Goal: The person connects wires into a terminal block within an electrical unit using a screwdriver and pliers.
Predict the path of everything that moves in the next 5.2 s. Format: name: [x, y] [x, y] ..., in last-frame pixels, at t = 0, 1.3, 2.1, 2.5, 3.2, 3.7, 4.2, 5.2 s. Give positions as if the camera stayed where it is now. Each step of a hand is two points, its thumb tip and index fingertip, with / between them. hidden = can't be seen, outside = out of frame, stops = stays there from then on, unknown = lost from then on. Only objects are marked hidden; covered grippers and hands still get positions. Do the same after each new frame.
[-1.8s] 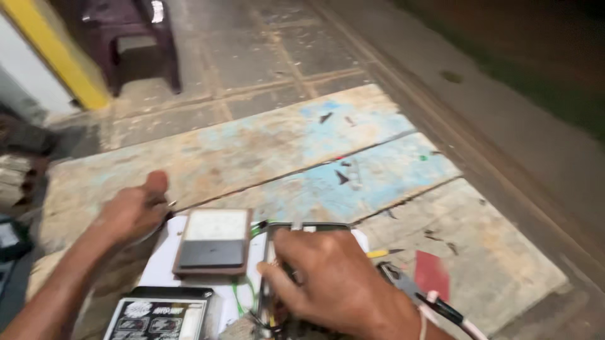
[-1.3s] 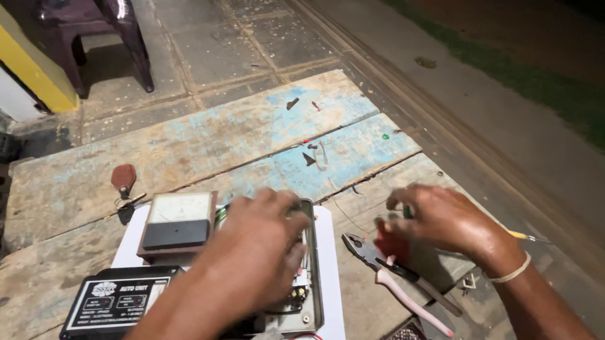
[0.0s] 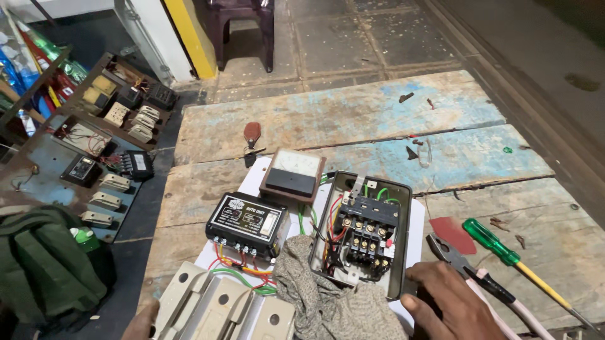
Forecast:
pink-handled pliers: [475, 280] [475, 280] [475, 280] [475, 280] [466, 250] [455, 280] stops
white panel board with electrical units and fuses: [284, 269] [289, 262] [280, 251] [277, 255] stops
left hand: [152, 313]/[129, 304] [182, 304]/[180, 295] [187, 297]/[162, 253] [193, 291]/[173, 249] outside/[362, 314] [308, 285]/[301, 251] [314, 299]/[315, 270] [308, 296]/[303, 288]
right hand: [409, 296]/[413, 272] [395, 301]/[397, 288] [349, 323]/[359, 321] [441, 328]/[449, 303] [454, 261]/[473, 235] [358, 295]/[358, 271] [332, 276]/[332, 258] [333, 247]/[335, 235]

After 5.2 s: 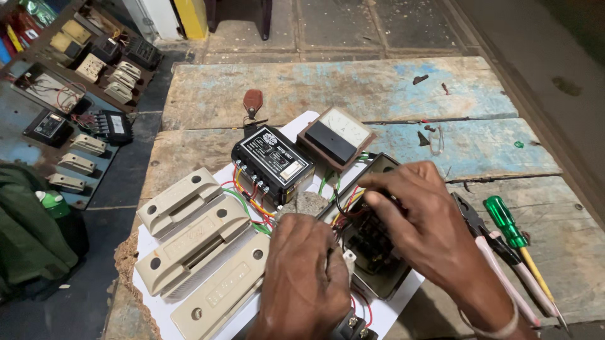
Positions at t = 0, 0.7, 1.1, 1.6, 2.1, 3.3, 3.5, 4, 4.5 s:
green-handled screwdriver: [519, 246] [519, 246] [519, 246] [519, 246] [519, 246] [521, 202] [572, 210] [525, 211] [495, 203]
black wire: [342, 213] [326, 202] [353, 242] [381, 259] [381, 272] [336, 221] [330, 216] stops
left hand: [334, 254]/[330, 245] [324, 251]/[319, 233] [328, 248]/[331, 217] [372, 288]/[379, 247] [374, 285]/[380, 276] [370, 264]/[364, 263] [366, 261]/[359, 257] [359, 276]/[358, 257] [360, 280]/[357, 265]
right hand: [363, 205]/[362, 195] [333, 207]/[341, 194] [382, 272]/[388, 254] [387, 282]/[386, 264] [398, 286]/[393, 265] [516, 205]/[527, 214] [564, 186]/[568, 178] outside outside/[567, 189]

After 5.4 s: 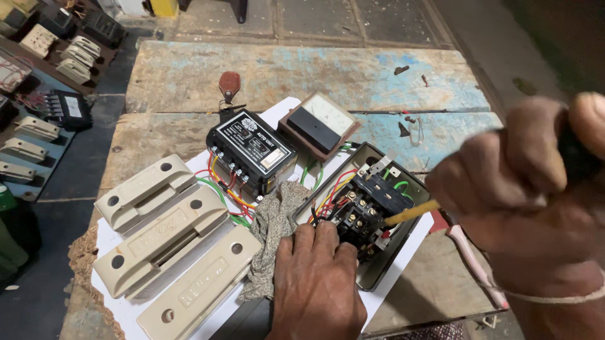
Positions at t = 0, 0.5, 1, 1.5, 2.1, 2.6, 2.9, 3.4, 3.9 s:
green-handled screwdriver: [437, 203] [481, 192] [481, 184] [482, 200] [476, 210] [505, 211] [550, 221] [534, 235] [527, 239]
black wire: [315, 215] [320, 211] [324, 214] [336, 231] [325, 228] [327, 220] [323, 216] [322, 216] [328, 214]
left hand: [351, 274]/[345, 264] [355, 262]/[350, 253] [346, 251]/[344, 229] [333, 244]/[332, 225] [353, 274]/[356, 258] [358, 257]/[353, 242] [355, 259]/[355, 251] [349, 270]/[349, 250] [352, 266]/[351, 250]
right hand: [589, 129]/[547, 189] outside/[511, 163] outside/[537, 156] outside/[540, 168] outside/[543, 192] outside/[602, 184] outside [595, 239]/outside outside

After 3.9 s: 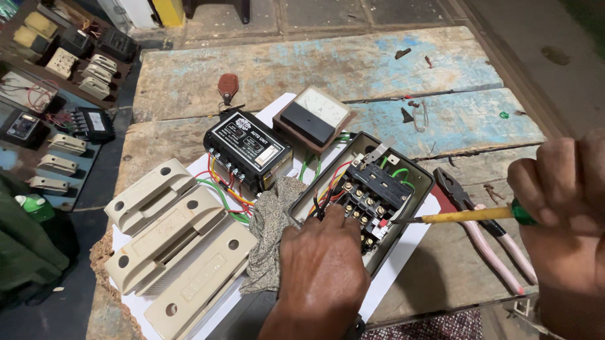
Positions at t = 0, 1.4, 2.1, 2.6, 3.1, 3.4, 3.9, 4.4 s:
green-handled screwdriver: [518, 212] [509, 211] [476, 191] [462, 170] [453, 171] [441, 175] [429, 173] [443, 161]
right hand: outside [589, 197]/[602, 235] [591, 103]/[577, 164] [594, 104]/[544, 148] [473, 132]/[499, 112] [454, 158]/[475, 113] [440, 163]/[434, 116] [462, 133]/[469, 82]

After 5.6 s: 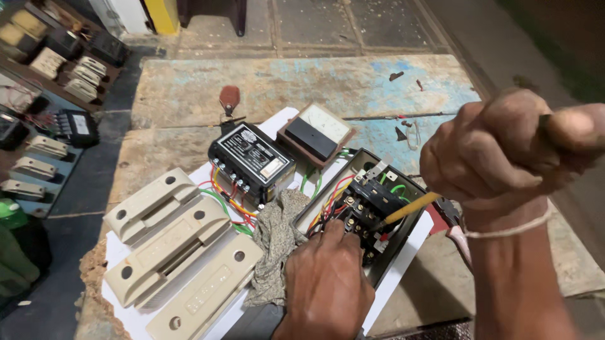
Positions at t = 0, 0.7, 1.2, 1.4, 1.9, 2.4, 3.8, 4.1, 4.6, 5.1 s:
green-handled screwdriver: [435, 195] [423, 192] [413, 200] [425, 192] [416, 197] [433, 201] [417, 198] outside [543, 287] [506, 247]
left hand: [351, 267]/[351, 258] [350, 271]/[349, 259] [347, 273]/[347, 263] [349, 279]/[349, 264] [344, 278]/[347, 267] [341, 271]/[346, 264] [340, 281]/[345, 267] [335, 267]/[343, 265] [333, 267]/[341, 265] [341, 256]/[337, 246]
right hand: [568, 100]/[548, 156] [543, 83]/[524, 151] [526, 128]/[518, 172] [536, 85]/[504, 154] [517, 84]/[499, 159] [538, 130]/[518, 171] [505, 85]/[483, 152] outside/[596, 198] outside/[583, 266] unknown

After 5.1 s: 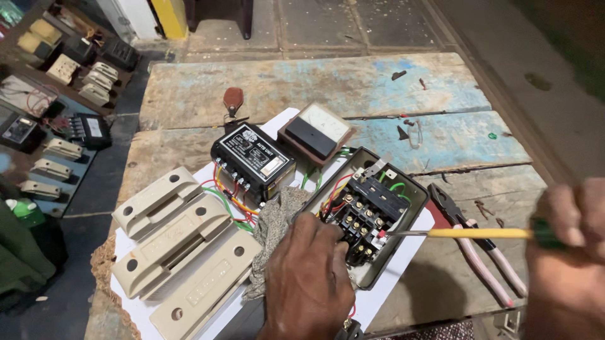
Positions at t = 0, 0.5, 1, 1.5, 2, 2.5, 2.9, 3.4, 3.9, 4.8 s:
green-handled screwdriver: [505, 241] [475, 209] [451, 196] [426, 184] [402, 195] [425, 179] [417, 189] [426, 189] [413, 201] hidden
left hand: [341, 251]/[337, 242] [339, 253]/[322, 211] [337, 250]/[320, 208] [336, 247]/[317, 206] [332, 245]/[311, 203] [335, 247]/[312, 203] [331, 245]/[314, 213] [318, 240]/[319, 215] [330, 240]/[316, 218] [308, 231]/[312, 224]

